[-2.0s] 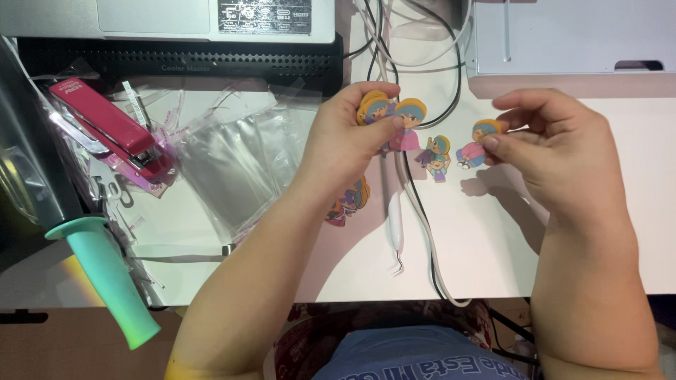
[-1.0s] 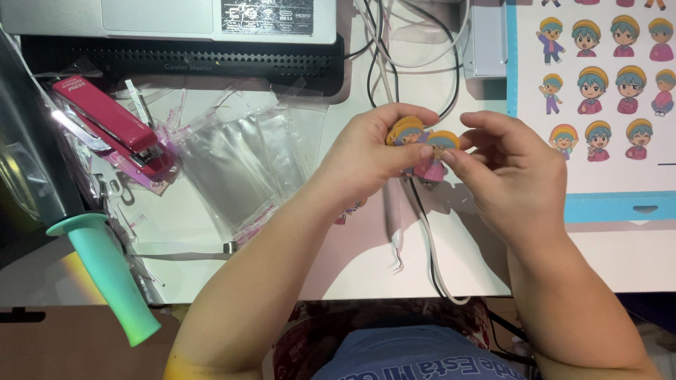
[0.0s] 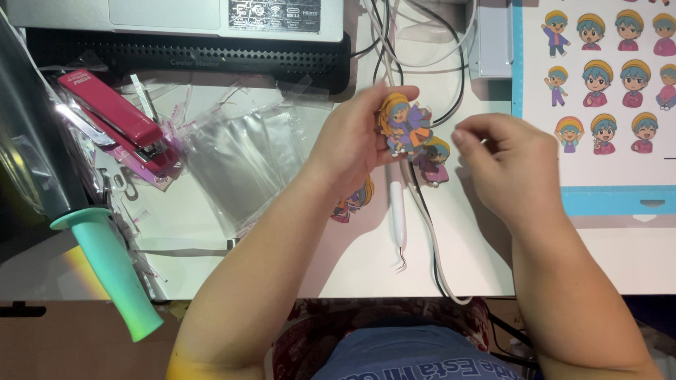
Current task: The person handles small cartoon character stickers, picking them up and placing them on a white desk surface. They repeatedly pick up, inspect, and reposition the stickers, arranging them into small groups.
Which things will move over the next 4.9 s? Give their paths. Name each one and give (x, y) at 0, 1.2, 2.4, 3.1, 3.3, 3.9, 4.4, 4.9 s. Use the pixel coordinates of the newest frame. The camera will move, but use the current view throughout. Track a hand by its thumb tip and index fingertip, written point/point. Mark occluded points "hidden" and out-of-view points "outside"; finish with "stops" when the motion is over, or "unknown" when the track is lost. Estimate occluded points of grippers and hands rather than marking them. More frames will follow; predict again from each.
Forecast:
bunch of cartoon character stickers: (402, 123) (399, 123) (394, 118) (403, 132) (387, 117) (507, 214) (501, 237) (514, 232)
sticker of character in orange trousers: (412, 127) (438, 161) hidden (436, 178) stops
sticker of waving character in purple: hidden (410, 127) (434, 158) hidden hidden hidden hidden hidden
sticker of character in purple jacket: hidden hidden (408, 110) (429, 146) (429, 154) (429, 167) (437, 169) (442, 174)
left hand: (382, 82)/(419, 93) (403, 131)/(411, 96) (410, 105)/(407, 95) (419, 136)/(425, 105) (409, 109)/(403, 87) (502, 214)/(526, 168) (442, 189)/(424, 164) (425, 168)/(437, 168)
right hand: (461, 134)/(459, 135) (453, 149)/(451, 140) (445, 159)/(444, 136) (460, 154)/(445, 150) (455, 170)/(435, 154) (501, 251)/(514, 209) (506, 253)/(512, 232) (520, 240)/(525, 215)

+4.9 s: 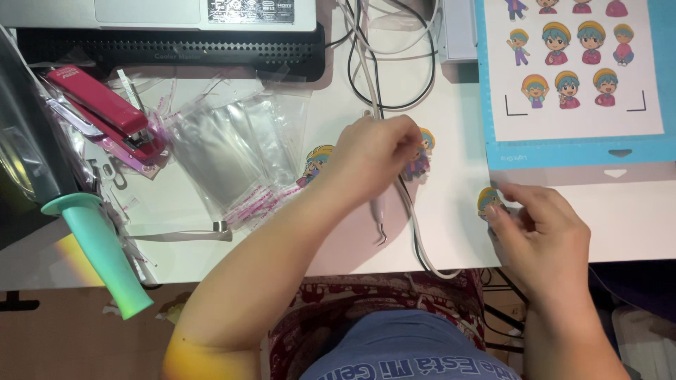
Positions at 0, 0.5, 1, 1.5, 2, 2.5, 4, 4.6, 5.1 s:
stack of cartoon character stickers: hidden (414, 131) (394, 101) (398, 100) (408, 111) (427, 135) (412, 130) (402, 116) (423, 142)
sticker of character in orange trousers: (413, 155) (413, 155) (413, 155) (413, 155) (413, 155) (413, 155) (413, 155) (410, 154) (419, 141)
sticker of waving character in purple: hidden hidden (416, 145) (416, 145) (461, 132) (440, 136) hidden hidden hidden
sticker of character in purple jacket: (420, 152) (414, 132) (396, 102) (399, 101) (409, 112) hidden hidden hidden hidden
left hand: (403, 146)/(414, 146) (420, 117)/(417, 111) (393, 101)/(395, 88) (395, 95)/(405, 91) (398, 111)/(420, 98) (424, 132)/(438, 114) (409, 129)/(415, 101) (394, 114)/(396, 88) (421, 136)/(420, 115)
right hand: (496, 212)/(500, 188) (423, 141)/(434, 110) (421, 152)/(431, 130) (435, 145)/(439, 138) (468, 121)/(485, 103) (451, 128)/(466, 114) (444, 121)/(449, 119) (416, 156)/(422, 135) (443, 133)/(453, 129)

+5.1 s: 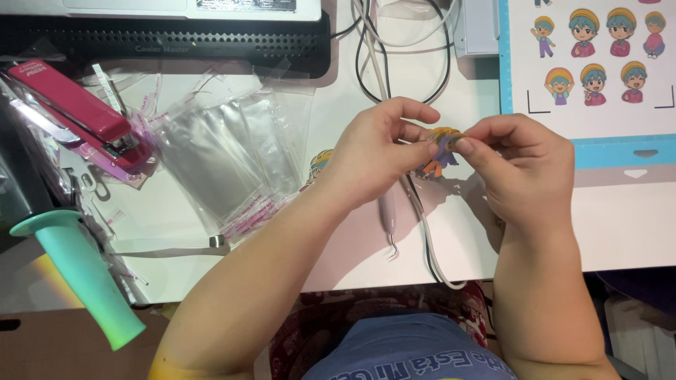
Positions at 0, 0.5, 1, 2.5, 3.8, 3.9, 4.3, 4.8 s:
stack of cartoon character stickers: (438, 151) (431, 152) (414, 124) (404, 116) (427, 145) (412, 126) (410, 125) (430, 155)
left hand: (439, 146)/(436, 122) (436, 144)/(435, 120) (416, 115)/(407, 97) (406, 107)/(399, 92) (427, 134)/(426, 119) (413, 114)/(409, 102) (409, 115)/(406, 104) (435, 141)/(432, 128)
right hand: (460, 140)/(470, 136) (459, 133)/(460, 140) (431, 164)/(446, 140) (437, 154)/(446, 138) (466, 137)/(457, 132) (450, 146)/(453, 134) (438, 168)/(445, 169) (443, 147)/(451, 139)

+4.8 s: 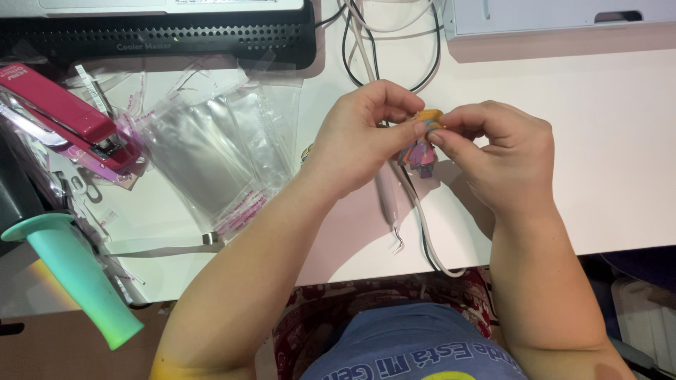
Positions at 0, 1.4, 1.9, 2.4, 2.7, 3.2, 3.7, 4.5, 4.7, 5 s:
bunch of cartoon character stickers: hidden hidden hidden hidden (513, 210) (512, 209) (549, 227) (550, 183) (554, 190) (570, 195)
stack of cartoon character stickers: (421, 141) (427, 137) (440, 129) (427, 140) stops
left hand: (424, 126)/(421, 112) (437, 128)/(425, 117) (430, 119)/(419, 85) (356, 60)/(354, 42) (374, 84)/(376, 67) (456, 173)/(453, 147) (528, 217)/(545, 204) (497, 191)/(513, 181) (493, 178)/(504, 176) (494, 196)/(488, 198)
right hand: (434, 132)/(442, 123) (433, 140)/(454, 97) (448, 128)/(466, 92) (440, 132)/(441, 121) (609, 119)/(607, 109) (505, 220)/(506, 171) (526, 225)/(507, 203) (526, 180)/(549, 176) (524, 187)/(547, 188) (549, 189)/(566, 190)

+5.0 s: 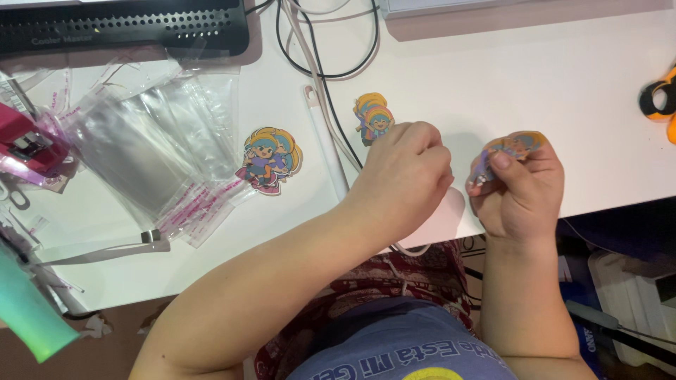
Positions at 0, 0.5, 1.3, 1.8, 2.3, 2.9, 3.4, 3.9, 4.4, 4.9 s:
bunch of cartoon character stickers: (505, 154) (494, 157) (459, 159) (411, 115) (407, 105) (407, 106) (427, 141) (421, 131) (421, 124) (429, 142)
sticker of waving character in purple: hidden hidden hidden (448, 168) (428, 184) (425, 190) (431, 188) (431, 188) hidden hidden
sticker of running character in purple: hidden hidden hidden hidden (414, 99) (412, 101) (455, 143) (482, 157) (430, 185) (430, 190)
sticker of seated character in pink: hidden hidden hidden hidden hidden hidden hidden hidden (425, 129) (432, 158)
left hand: (442, 168)/(436, 170) (404, 164)/(407, 164) (453, 160)/(449, 169) (416, 102)/(417, 106) (408, 90)/(424, 81) (410, 104)/(421, 81) (440, 145)/(450, 119) (433, 123)/(441, 106) (414, 111)/(439, 99) (442, 146)/(454, 118)
right hand: (493, 155)/(509, 155) (479, 161)/(499, 159) (468, 149)/(484, 139) (464, 163)/(466, 157) (441, 170)/(447, 160) (428, 175)/(427, 167) (455, 152)/(465, 140) (476, 167)/(488, 143) (436, 199)/(451, 164) (452, 155)/(463, 151)

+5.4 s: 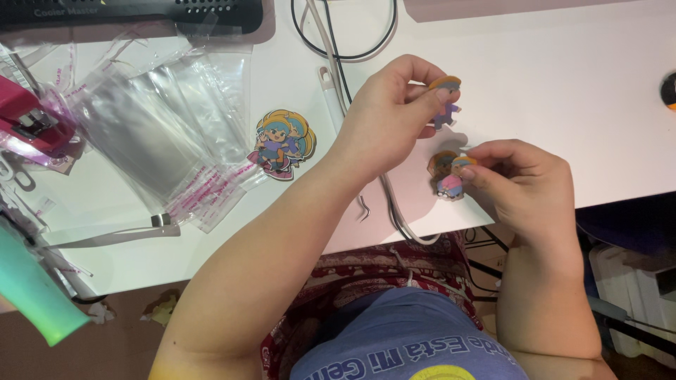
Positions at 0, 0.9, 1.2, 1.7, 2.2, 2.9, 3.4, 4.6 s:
bunch of cartoon character stickers: (444, 102) (446, 108) (468, 152) (450, 185) (453, 196) (443, 183) (451, 176) (453, 173)
left hand: (449, 91)/(447, 91) (438, 95)/(459, 92) (470, 142)/(476, 137) (435, 162)/(424, 161) (439, 165)/(444, 157) (413, 229)/(417, 215) (416, 214)/(433, 182) (416, 203)/(439, 170)
right hand: (457, 168)/(467, 159) (457, 166)/(456, 160) (488, 162)/(498, 143) (460, 189)/(450, 165) (454, 187)/(452, 167) (457, 186)/(450, 166) (461, 178)/(455, 160) (459, 164)/(463, 151)

